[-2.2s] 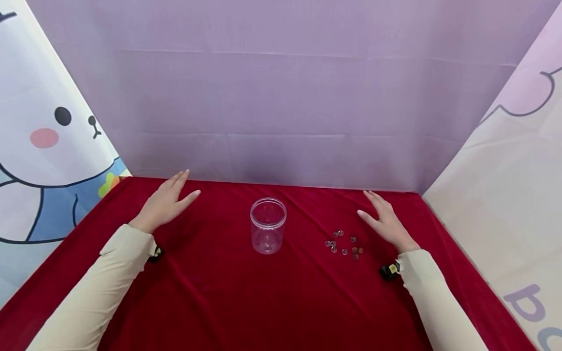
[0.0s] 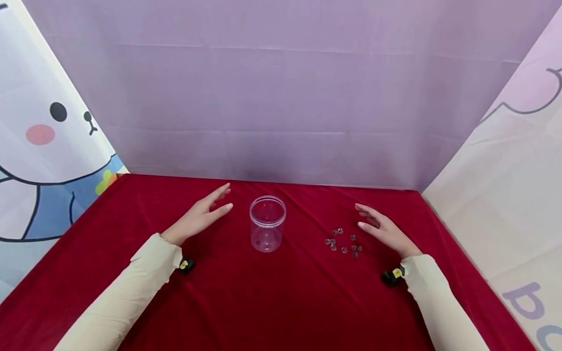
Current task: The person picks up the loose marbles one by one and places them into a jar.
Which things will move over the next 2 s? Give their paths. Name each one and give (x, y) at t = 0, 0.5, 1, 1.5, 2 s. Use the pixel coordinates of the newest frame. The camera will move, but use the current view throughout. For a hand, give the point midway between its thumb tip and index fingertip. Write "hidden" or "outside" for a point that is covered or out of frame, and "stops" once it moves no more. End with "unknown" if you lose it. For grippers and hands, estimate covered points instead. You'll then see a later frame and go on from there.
left hand: (228, 196) (231, 196) (238, 199) (244, 203) (252, 208)
right hand: (357, 215) (356, 218) (355, 221) (355, 226) (357, 230)

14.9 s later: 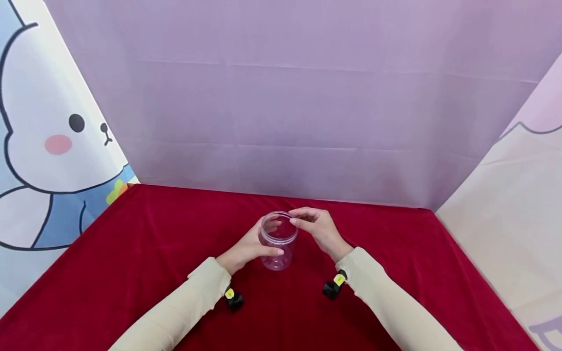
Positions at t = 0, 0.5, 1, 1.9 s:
right hand: (289, 217) (291, 217) (301, 216) (327, 220)

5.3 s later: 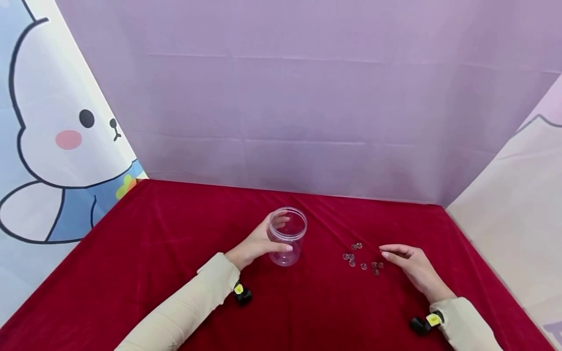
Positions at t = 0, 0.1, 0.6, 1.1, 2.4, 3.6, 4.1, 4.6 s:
right hand: (380, 252) (380, 253) (380, 257) (380, 260) (377, 264) (373, 266) (374, 262) (375, 258)

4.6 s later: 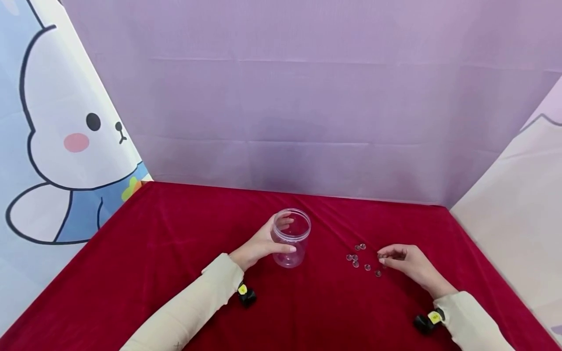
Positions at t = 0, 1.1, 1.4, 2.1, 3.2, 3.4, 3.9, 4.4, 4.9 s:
small clear glass marble: (379, 256) (363, 238) (357, 236) (345, 233) (329, 228) (327, 224) (322, 219) (314, 214) (308, 214)
right hand: (379, 258) (362, 239) (355, 238) (343, 235) (326, 230) (326, 226) (319, 221) (312, 215) (306, 216)

